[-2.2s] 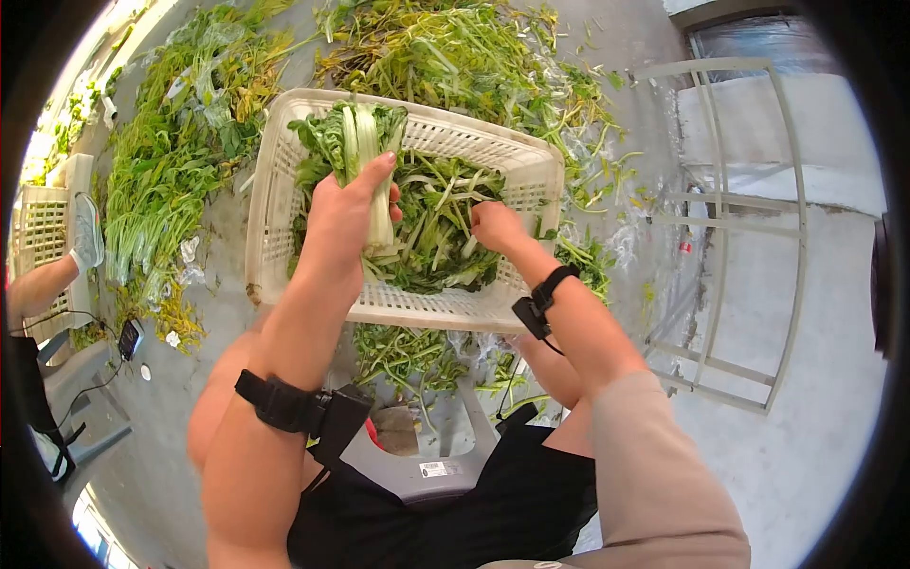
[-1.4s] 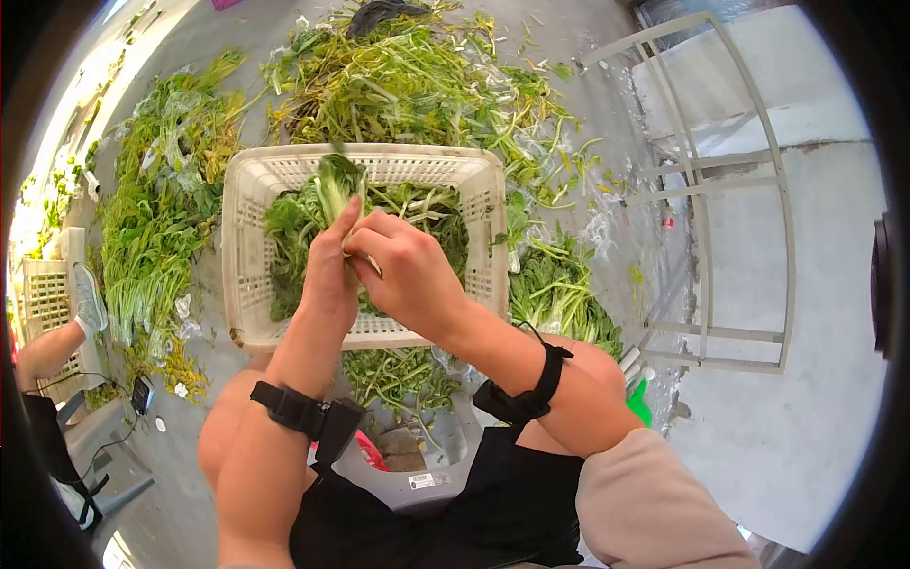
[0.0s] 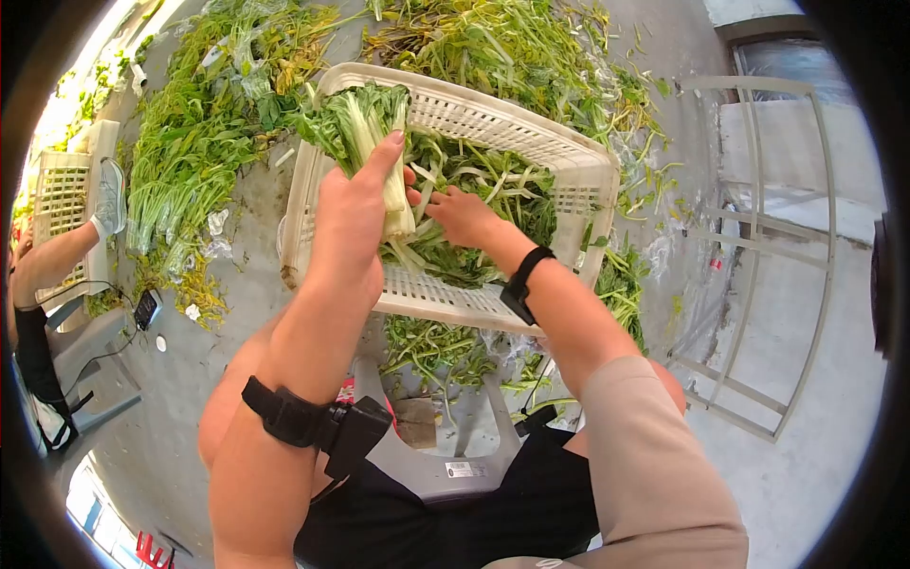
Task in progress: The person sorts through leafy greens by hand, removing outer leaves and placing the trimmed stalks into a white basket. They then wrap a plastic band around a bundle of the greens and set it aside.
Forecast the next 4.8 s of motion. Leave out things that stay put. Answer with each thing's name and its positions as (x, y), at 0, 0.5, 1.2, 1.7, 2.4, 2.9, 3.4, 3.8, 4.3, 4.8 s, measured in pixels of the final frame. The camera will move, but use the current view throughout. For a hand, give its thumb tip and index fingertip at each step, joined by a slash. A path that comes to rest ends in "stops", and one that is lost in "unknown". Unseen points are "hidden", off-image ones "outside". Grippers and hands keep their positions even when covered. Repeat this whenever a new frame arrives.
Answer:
bundle of white-stemmed leafy greens: (370, 148) (382, 150) (387, 156) (382, 152) (384, 154) (377, 143) (355, 134) (393, 131) (458, 148) (488, 159)
single pale leafy stalk: hidden hidden hidden hidden hidden hidden hidden hidden (609, 173) (597, 192)
left hand: (399, 137)/(396, 146) (414, 139)/(415, 152) (417, 145)/(413, 160) (416, 142)/(408, 153) (418, 144)/(412, 158) (416, 130)/(415, 148) (398, 125)/(396, 140) (435, 133)/(429, 142) (507, 155)/(492, 167) (531, 178)/(512, 175)
right hand: (450, 232)/(435, 216) (482, 166)/(482, 139) (474, 237)/(446, 205) (498, 239)/(477, 227) (471, 252)/(449, 239) (493, 248)/(468, 221) (515, 271)/(510, 266) (476, 270)/(463, 265) (617, 184)/(624, 162) (610, 182)/(600, 165)

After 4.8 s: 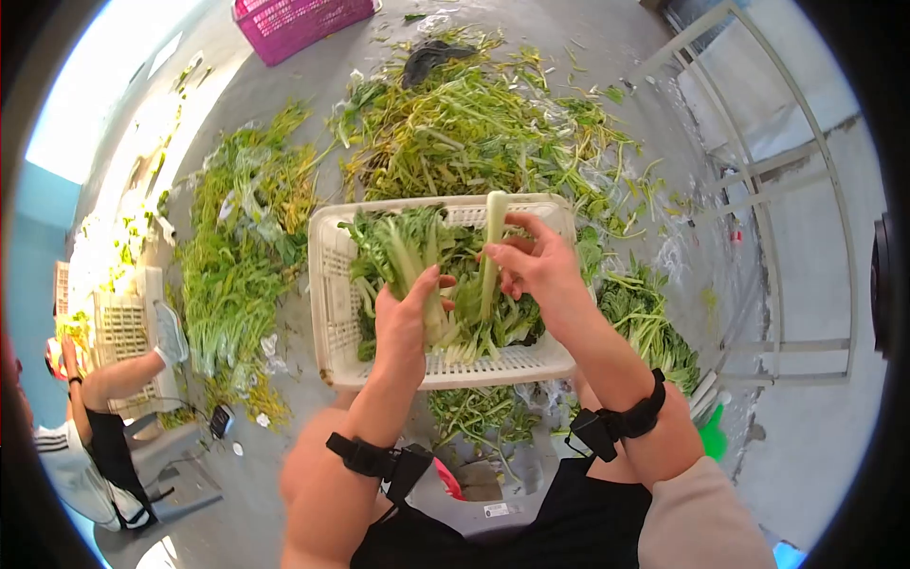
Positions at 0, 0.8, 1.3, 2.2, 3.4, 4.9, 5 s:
single pale leafy stalk: (492, 256) (465, 289) (494, 259) (525, 208) hidden hidden hidden
left hand: (434, 268)/(433, 267) (454, 277)/(447, 261) (448, 292)/(441, 277) (425, 278)/(422, 278) stops
right hand: (493, 246)/(493, 232) (453, 311)/(465, 290) (468, 283)/(472, 258) (524, 221)/(533, 217) (431, 320)/(439, 299) (445, 305)/(442, 291) (442, 310)/(438, 295)

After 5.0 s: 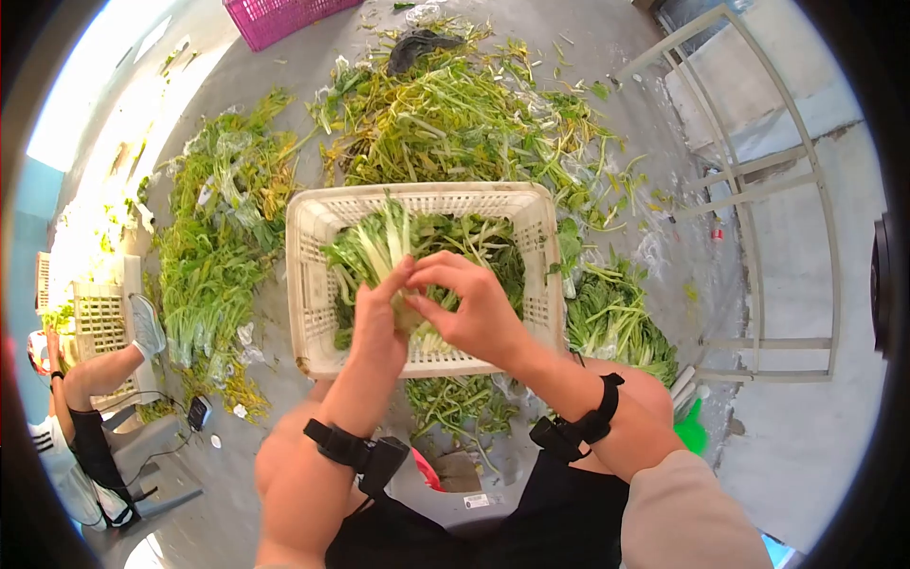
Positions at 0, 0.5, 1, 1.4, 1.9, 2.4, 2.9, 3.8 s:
bundle of white-stemmed leafy greens: (381, 256) (303, 257) (314, 261) (327, 263) (346, 245) (396, 255) (403, 270) (401, 271)
small head of greens with root stub: hidden hidden hidden (432, 318) (471, 253) (476, 250) (475, 265) (455, 290)
left hand: (400, 258)/(407, 258) (316, 249)/(320, 256) (338, 260)/(336, 259) (349, 265)/(347, 263) (379, 269)/(371, 258) (430, 274)/(418, 273) (433, 288)/(425, 284) (431, 286)/(424, 276)
right hand: (422, 295)/(418, 279) (483, 287)/(475, 278) (438, 343)/(423, 338) (431, 315)/(420, 302) (472, 260)/(473, 242) (468, 257)/(468, 231) (467, 272)/(467, 252) (448, 297)/(437, 273)

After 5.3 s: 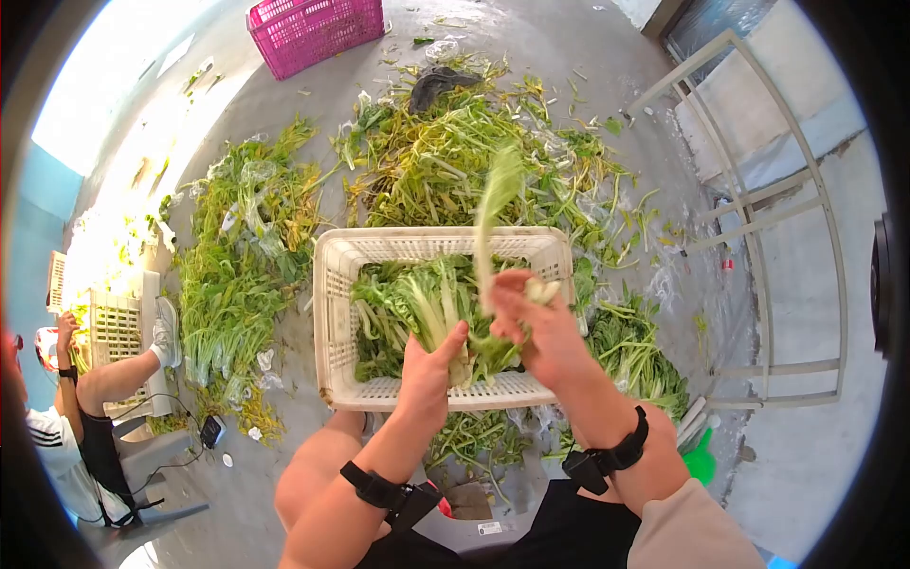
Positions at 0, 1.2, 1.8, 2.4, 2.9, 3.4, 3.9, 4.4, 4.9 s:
bundle of white-stemmed leafy greens: (438, 316) (387, 309) (381, 304) (387, 302) (385, 306) (390, 305) (380, 300) (409, 314) (435, 324)
small head of greens with root stub: (523, 307) (483, 343) hidden hidden hidden hidden hidden hidden hidden
clear plastic band: hidden hidden hidden hidden hidden (470, 439) (460, 332) (504, 280) (476, 295)
left hand: (464, 326)/(451, 317) (410, 310)/(409, 309) (406, 303)/(400, 302) (417, 308)/(411, 304) (415, 310)/(408, 309) (421, 319)/(414, 311) (414, 319)/(401, 304) (444, 332)/(427, 321) (471, 345)/(455, 332)
right hand: (503, 289)/(499, 281) (460, 312)/(462, 308) (535, 348)/(531, 359) (566, 457)/(565, 446) (576, 427)/(575, 418) (496, 438)/(476, 435) (485, 313)/(469, 302) (478, 297)/(478, 301) (469, 304)/(468, 311)

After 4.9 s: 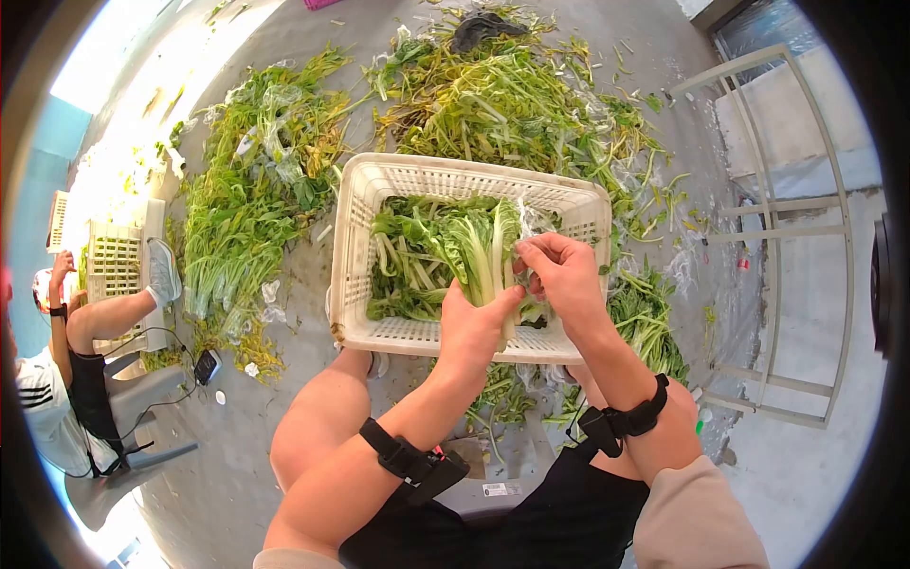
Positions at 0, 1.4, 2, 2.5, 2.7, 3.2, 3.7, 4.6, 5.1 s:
bundle of white-stemmed leafy greens: (481, 262) (451, 241) (448, 238) (450, 238) (447, 237) (455, 240) (458, 239) stops
clear plastic band: (530, 236) (496, 243) (531, 252) (521, 274) (516, 272) (520, 284) (493, 292) stops
left hand: (520, 288)/(499, 274) (487, 262)/(466, 252) (485, 258)/(466, 245) (484, 260)/(469, 246) (486, 261)/(465, 249) (490, 265)/(467, 251) (486, 268)/(480, 254) (494, 263)/(473, 249) (493, 253)/(474, 245)
right hand: (523, 244)/(518, 252) (513, 247)/(495, 265) (524, 233)/(505, 261) (550, 218)/(532, 253) (546, 220)/(529, 261) (557, 214)/(550, 253) (532, 237)/(501, 253) (490, 263)/(500, 253) (482, 272)/(489, 245)

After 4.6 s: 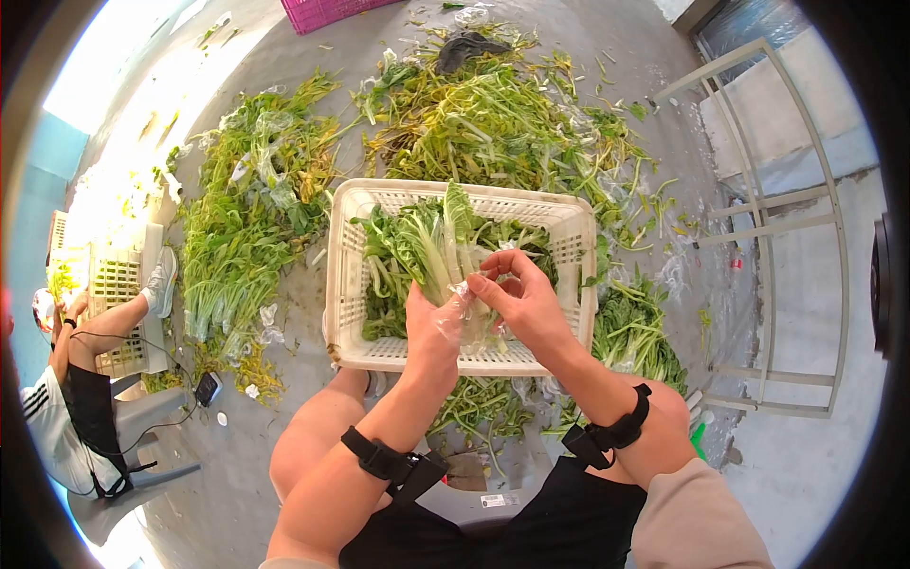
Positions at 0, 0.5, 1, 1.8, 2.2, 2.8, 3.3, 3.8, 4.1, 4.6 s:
bundle of white-stemmed leafy greens: (444, 256) (441, 253) (461, 257) (486, 247) (497, 249) (517, 242) (508, 240) (508, 250) (501, 254) (539, 226)
clear plastic band: (469, 306) (473, 304) (472, 290) (490, 281) (497, 278) (513, 271) (506, 268) (501, 275) stops
left hand: (475, 280)/(456, 268) (473, 272)/(457, 264) (430, 256)/(467, 254) (446, 256)/(473, 250) (475, 268)/(486, 261) (488, 269)/(493, 262) (471, 264)/(475, 268) (468, 262)/(474, 272) (476, 269)/(474, 277) (470, 253)/(464, 263)
right hand: (471, 281)/(482, 271) (463, 290)/(472, 263) (462, 296)/(468, 268) (475, 297)/(482, 257) (478, 296)/(487, 257) (487, 288)/(503, 252) (485, 292)/(497, 249) (488, 292)/(494, 256) (490, 299)/(490, 262) (526, 265)/(516, 259)

